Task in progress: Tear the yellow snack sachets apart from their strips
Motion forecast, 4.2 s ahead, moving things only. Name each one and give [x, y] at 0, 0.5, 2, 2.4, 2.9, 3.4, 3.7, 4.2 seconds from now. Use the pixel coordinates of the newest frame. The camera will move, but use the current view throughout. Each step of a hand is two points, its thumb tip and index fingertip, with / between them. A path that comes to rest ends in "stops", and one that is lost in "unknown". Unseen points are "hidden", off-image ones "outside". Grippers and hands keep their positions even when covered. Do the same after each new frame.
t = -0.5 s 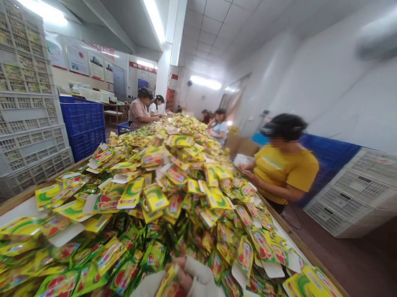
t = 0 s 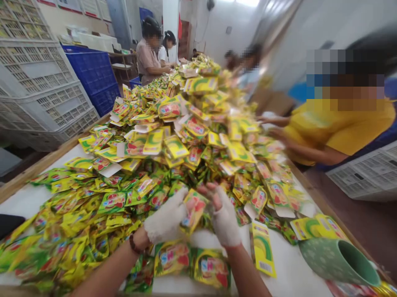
small yellow-green snack sachets: hidden [195, 211] [202, 201] [208, 201] [208, 200] [209, 207] [213, 207] [207, 208]
yellow snack packet with white flap: hidden hidden hidden hidden hidden [190, 206] [193, 207] [181, 190]
left hand: [196, 198]/[193, 195] [175, 200]/[174, 203] [194, 200]/[191, 201] [174, 153]/[178, 150] [187, 203]/[194, 179] [186, 212]/[193, 193] [189, 213]/[196, 195] [175, 198]/[178, 183]
right hand: [216, 192]/[207, 185] [197, 215]/[200, 206] [199, 198]/[195, 194] [208, 197]/[203, 191] [207, 198]/[203, 197] [204, 201]/[201, 204] [210, 197]/[213, 205] [205, 202]/[204, 206]

